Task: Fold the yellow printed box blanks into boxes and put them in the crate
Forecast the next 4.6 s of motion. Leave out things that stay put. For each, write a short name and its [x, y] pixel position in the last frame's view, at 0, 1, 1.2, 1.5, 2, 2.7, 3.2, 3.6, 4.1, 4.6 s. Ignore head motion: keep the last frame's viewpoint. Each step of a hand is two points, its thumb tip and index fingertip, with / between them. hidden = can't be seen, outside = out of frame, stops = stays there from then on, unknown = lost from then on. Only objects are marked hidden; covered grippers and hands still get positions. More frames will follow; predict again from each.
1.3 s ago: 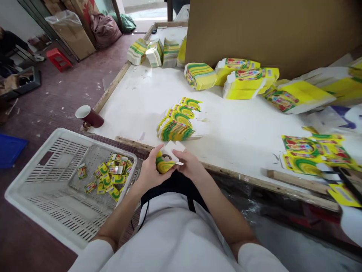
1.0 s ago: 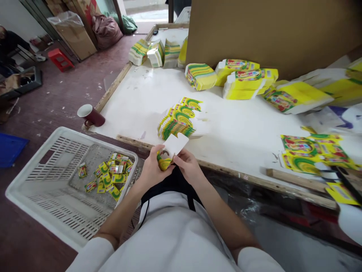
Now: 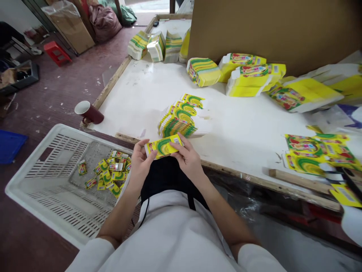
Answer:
yellow printed box: [164, 147] [145, 150] [115, 156] hidden hidden hidden hidden hidden hidden hidden
yellow printed box: hidden hidden [181, 121] [171, 125] [147, 150] [163, 150] [166, 157] [172, 157] [163, 157] [166, 153]
left hand: [158, 151]/[149, 141] [137, 149]/[133, 144] [107, 154]/[97, 149] [139, 156]/[131, 142] [128, 149]/[146, 142] [172, 161]/[162, 141] [174, 164]/[161, 143] [173, 166]/[167, 150] [170, 164]/[172, 151] [159, 151]/[148, 143]
right hand: [173, 152]/[168, 145] [180, 142]/[184, 124] [188, 127]/[191, 115] [177, 140]/[181, 125] [155, 162]/[155, 151] [173, 157]/[163, 155] [174, 146]/[171, 152] [170, 150]/[168, 148] [162, 163]/[161, 142] [175, 154]/[165, 145]

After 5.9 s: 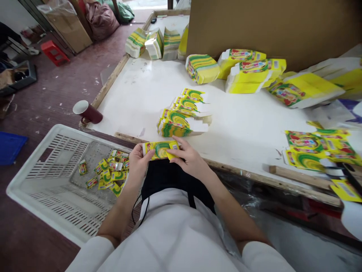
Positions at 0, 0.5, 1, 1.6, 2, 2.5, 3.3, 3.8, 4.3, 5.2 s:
yellow printed box: hidden hidden [185, 111] [144, 147] [144, 148] [145, 150] [155, 148] [163, 149] [165, 157] [168, 144]
left hand: [156, 149]/[150, 147] [148, 150]/[144, 147] [108, 157]/[97, 151] [121, 144]/[145, 130] [129, 145]/[149, 139] [134, 151]/[145, 138] [148, 150]/[149, 144] [168, 163]/[162, 141] [175, 163]/[163, 141] [168, 157]/[151, 140]
right hand: [169, 158]/[164, 152] [162, 154]/[164, 141] [201, 112]/[194, 111] [166, 160]/[159, 148] [153, 161]/[159, 152] [159, 161]/[162, 145] [168, 152]/[162, 147] [170, 159]/[159, 159] [173, 146]/[161, 149] [179, 147]/[175, 134]

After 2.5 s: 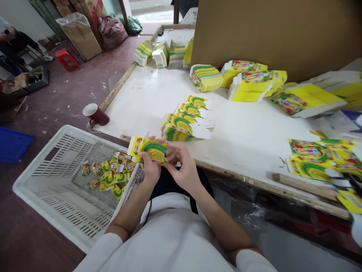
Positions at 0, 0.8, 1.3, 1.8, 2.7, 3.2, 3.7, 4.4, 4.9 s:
yellow printed box: [151, 150] [160, 150] [168, 151] [170, 158] [173, 147] [167, 151] [162, 151] [118, 159] hidden
yellow printed box: hidden hidden hidden hidden hidden hidden hidden [183, 124] [152, 151]
left hand: [141, 151]/[151, 139] [154, 151]/[154, 145] [172, 165]/[167, 143] [179, 165]/[168, 143] [172, 159]/[156, 142] [164, 151]/[156, 143] [159, 150]/[154, 143] [111, 157]/[104, 151] [149, 152]/[155, 136]
right hand: [164, 162]/[167, 147] [173, 153]/[167, 149] [174, 161]/[164, 159] [177, 148]/[166, 151] [183, 150]/[180, 137] [177, 160]/[169, 157] [175, 157]/[165, 148] [186, 134]/[188, 121] [167, 157]/[165, 147]

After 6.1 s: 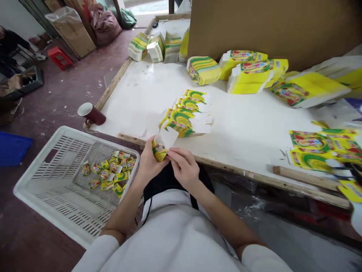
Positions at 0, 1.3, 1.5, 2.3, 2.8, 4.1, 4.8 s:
yellow printed box: [162, 147] [164, 157] [170, 143] [161, 151] hidden hidden hidden
yellow printed box: hidden hidden hidden hidden [180, 119] [171, 148] [176, 158]
left hand: [171, 156]/[159, 136] [171, 159]/[166, 142] [166, 154]/[152, 141] [156, 150]/[151, 144] [123, 158]/[115, 152] [177, 164]/[170, 139] [180, 168]/[174, 143]
right hand: [173, 159]/[166, 153] [167, 159]/[161, 143] [178, 147]/[176, 133] [166, 159]/[168, 140] [187, 132]/[188, 119] [178, 156]/[169, 154] [186, 148]/[173, 149]

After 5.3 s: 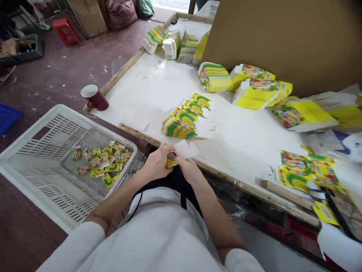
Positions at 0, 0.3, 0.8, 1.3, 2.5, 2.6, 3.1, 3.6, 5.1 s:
yellow printed box: [176, 156] [170, 155] [169, 145] [167, 146] hidden hidden hidden hidden hidden
yellow printed box: hidden hidden hidden hidden [154, 143] [161, 143] [171, 146] [175, 159] [172, 144]
left hand: [169, 164]/[174, 150] [173, 159]/[172, 140] [164, 146]/[157, 137] [164, 147]/[160, 139] [140, 141]/[157, 132] [151, 143]/[157, 136] [175, 163]/[171, 134] [175, 169]/[178, 143] [167, 147]/[157, 139]
right hand: [172, 153]/[168, 146] [173, 158]/[170, 141] [176, 153]/[171, 143] [174, 153]/[173, 140] [161, 157]/[162, 145] [170, 152]/[167, 145] [180, 152]/[171, 150] [180, 146]/[176, 149] [181, 150]/[184, 135]

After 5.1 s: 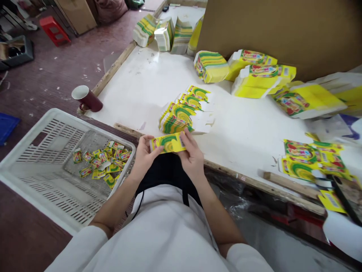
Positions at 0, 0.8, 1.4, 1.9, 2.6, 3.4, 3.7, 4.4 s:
yellow printed box: [169, 143] [131, 143] hidden hidden hidden hidden hidden hidden
yellow printed box: hidden hidden [149, 143] [159, 144] [165, 139] [173, 153] [166, 150] [163, 143]
left hand: [163, 146]/[153, 138] [126, 140]/[122, 137] [148, 144]/[155, 129] [153, 146]/[154, 138] [170, 153]/[160, 130] [169, 162]/[170, 148] [167, 162]/[170, 148] [157, 144]/[149, 135]
right hand: [178, 148]/[179, 133] [179, 136]/[186, 119] [160, 159]/[165, 142] [164, 154]/[167, 148] [174, 157]/[176, 144] [170, 148]/[169, 143] [162, 162]/[164, 137] [173, 149]/[168, 141]

